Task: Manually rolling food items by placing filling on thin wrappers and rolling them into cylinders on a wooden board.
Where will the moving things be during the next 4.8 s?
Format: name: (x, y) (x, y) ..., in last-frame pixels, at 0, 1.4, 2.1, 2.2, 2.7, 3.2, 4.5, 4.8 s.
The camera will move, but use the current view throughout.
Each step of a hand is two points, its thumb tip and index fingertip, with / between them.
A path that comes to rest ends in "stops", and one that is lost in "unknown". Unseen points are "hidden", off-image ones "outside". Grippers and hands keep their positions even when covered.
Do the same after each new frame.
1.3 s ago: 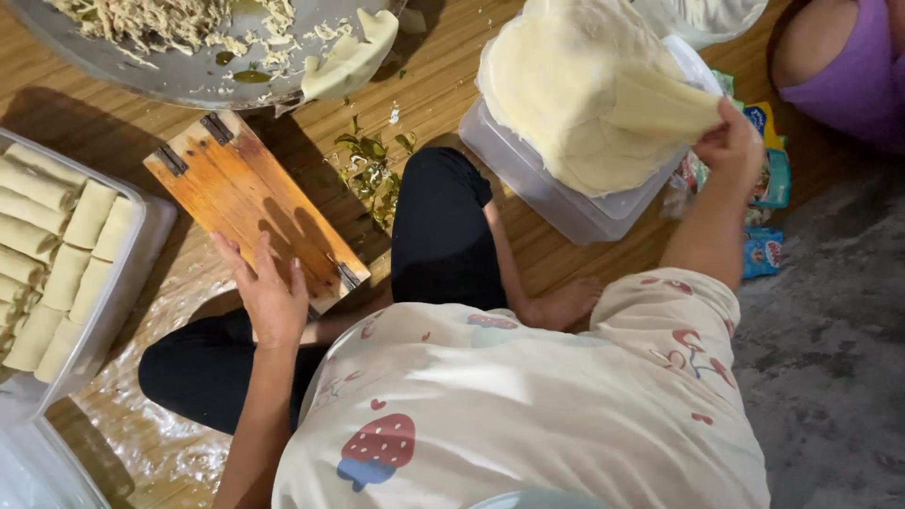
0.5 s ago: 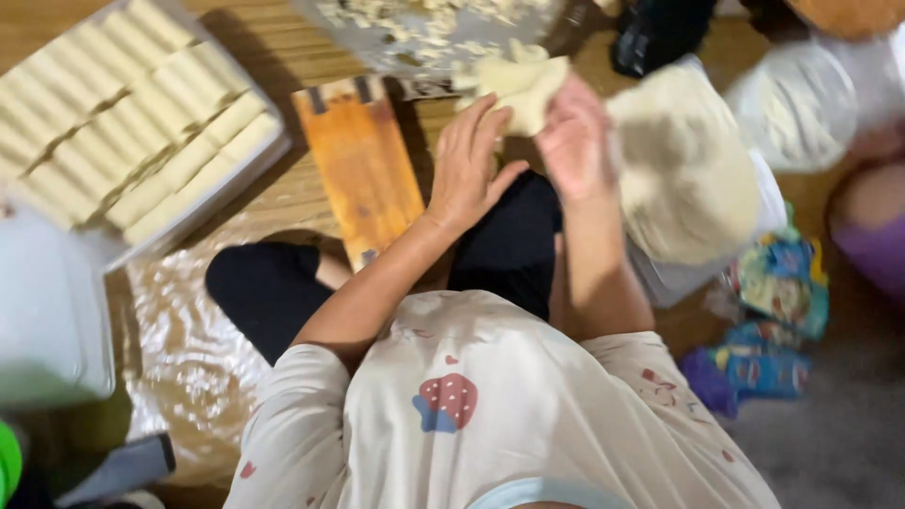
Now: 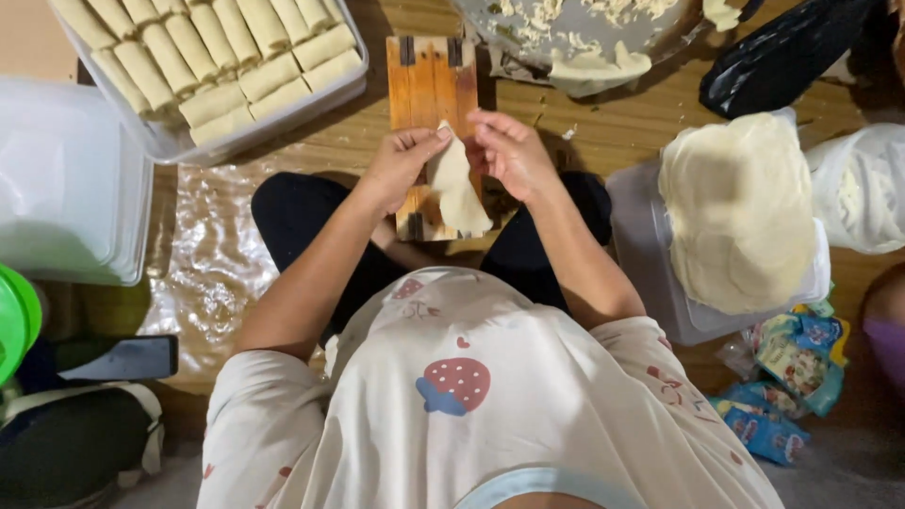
thin pale wrapper: (455, 184) (441, 124) (428, 118) (428, 119) (419, 127) stops
pinch of shredded filling: hidden hidden hidden hidden hidden hidden (555, 5) (449, 110)
left hand: (445, 136)/(445, 148) (401, 116)/(411, 64) (406, 165)/(423, 131) (406, 170)/(421, 134) (423, 199)/(416, 155) (431, 204)/(417, 151) (425, 195)/(407, 146) (406, 181)/(381, 144)
right hand: (479, 128)/(473, 114) (487, 117)/(475, 114) (468, 159)/(463, 143) (465, 170)/(460, 150) (515, 18)/(503, 12) outside outside (448, 120)/(438, 105)

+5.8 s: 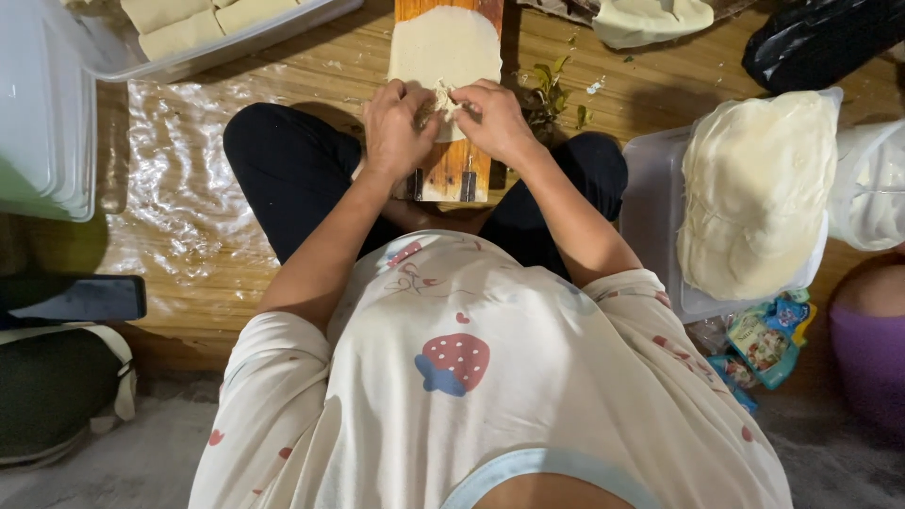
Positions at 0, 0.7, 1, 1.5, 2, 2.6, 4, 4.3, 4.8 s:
left hand: (434, 119)/(429, 99) (438, 113)/(439, 110) (442, 113)/(441, 109) (423, 112)/(428, 104) (418, 116)/(422, 86) (444, 126)/(451, 105) (406, 133)/(411, 115) (425, 153)/(427, 142) (428, 129)/(427, 127)
right hand: (462, 116)/(455, 98) (476, 102)/(474, 103) (460, 114)/(460, 114) (458, 111)/(460, 114) (464, 118)/(463, 114) (543, 51)/(551, 46) (450, 119)/(449, 121) (446, 115)/(443, 116) (452, 135)/(455, 128)

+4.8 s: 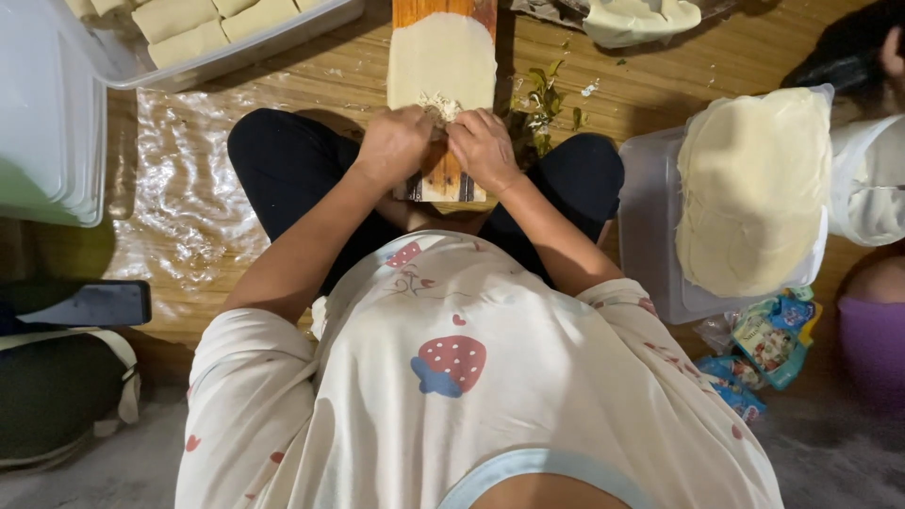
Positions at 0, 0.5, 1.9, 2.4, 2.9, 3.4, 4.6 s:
thin pale wrapper: (441, 71) (439, 69) (444, 70) (440, 67) (424, 62) (426, 66) (429, 56)
left hand: (423, 132)/(423, 129) (432, 138)/(425, 127) (456, 151)/(453, 107) (447, 143)/(458, 109) (442, 139)/(453, 93) (460, 140)/(450, 97) (416, 104)/(407, 109)
right hand: (447, 137)/(450, 130) (448, 140)/(453, 133) (467, 105)/(466, 97) (476, 167)/(484, 146) (443, 165)/(478, 132) (456, 176)/(482, 136) (430, 80)/(425, 64)

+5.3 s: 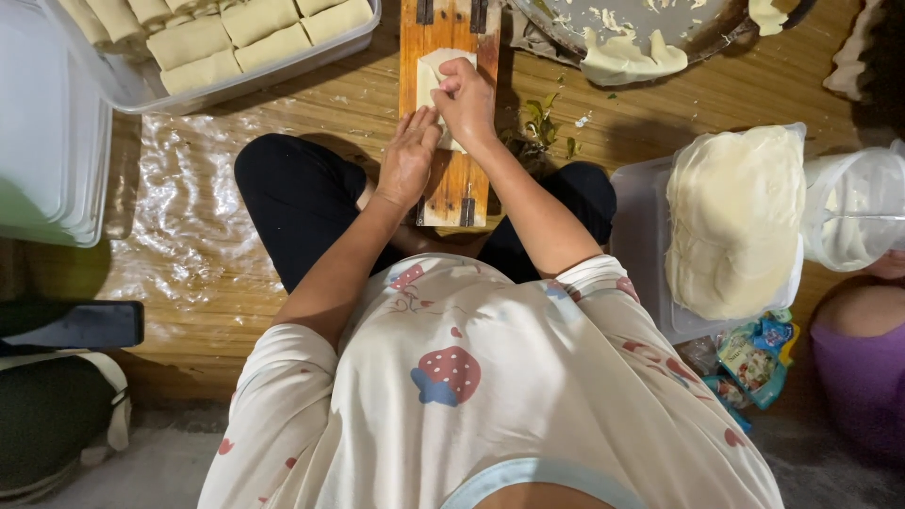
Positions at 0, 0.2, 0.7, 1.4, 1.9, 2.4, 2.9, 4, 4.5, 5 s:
thin pale wrapper: (440, 96) (440, 96) (448, 97) (453, 98) (461, 92) (463, 93) (470, 82) (454, 138) (441, 140) (441, 145)
left hand: (434, 144)/(434, 136) (434, 144)/(435, 132) (447, 147)/(438, 134) (444, 128)/(441, 124) (454, 136)/(450, 109) (441, 90)/(455, 57) (453, 103)/(461, 59) (440, 131)/(434, 131) (440, 165)/(418, 110) (423, 111)/(415, 73)
right hand: (441, 94)/(442, 72) (442, 97)/(443, 75) (467, 118)/(471, 108) (474, 141)/(464, 135) (464, 136)/(463, 106) (483, 99)/(477, 93) (489, 102)/(486, 77) (474, 132)/(473, 127) (440, 169)/(465, 117) (448, 147)/(439, 132)

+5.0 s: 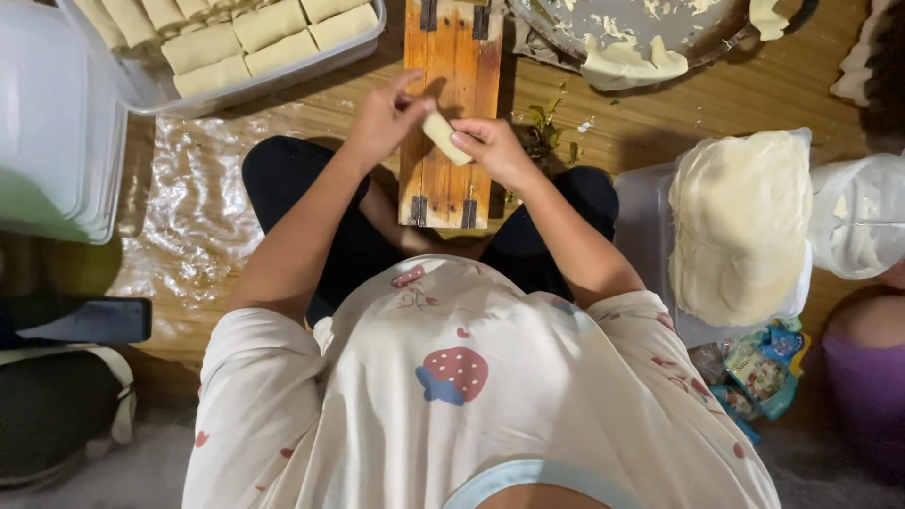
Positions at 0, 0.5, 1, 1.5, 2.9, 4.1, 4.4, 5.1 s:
thin pale wrapper: (447, 139) (422, 154) (345, 112) outside hidden hidden hidden hidden
left hand: (429, 103)/(421, 66) (416, 146)/(416, 129) (348, 110)/(339, 119) outside (568, 288)/(588, 282) (565, 281)/(585, 276) stops
right hand: (454, 140)/(445, 126) (432, 169)/(430, 145) (362, 152)/(372, 113) (456, 179)/(458, 155) (735, 203)/(724, 200) (707, 170)/(709, 178) (725, 186)/(731, 193) (783, 209)/(777, 204)

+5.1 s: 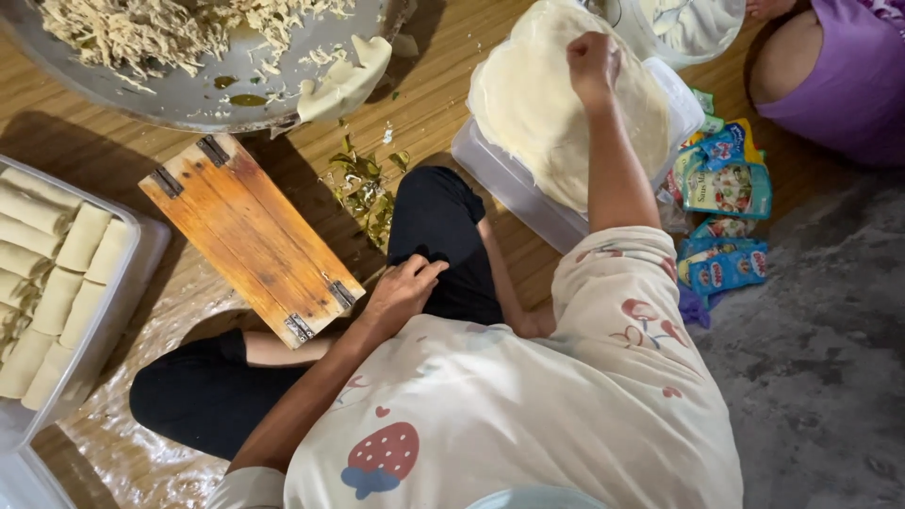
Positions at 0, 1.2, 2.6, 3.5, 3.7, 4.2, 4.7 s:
thin pale wrapper: (563, 116) (563, 116) (569, 107) (536, 139) (532, 143) (549, 245) (384, 253)
left hand: (433, 283)/(444, 265) (434, 275)/(445, 258) (504, 91)/(526, 52) (524, 138)/(523, 136) (552, 162)/(554, 164) (550, 192)/(551, 214) (337, 270)/(339, 260)
right hand: (579, 55)/(572, 56) (575, 52)/(579, 52) (525, 96)/(526, 98) (557, 128)/(550, 113) (578, 137)/(562, 124) (588, 214)/(578, 199) (399, 239)/(380, 228)

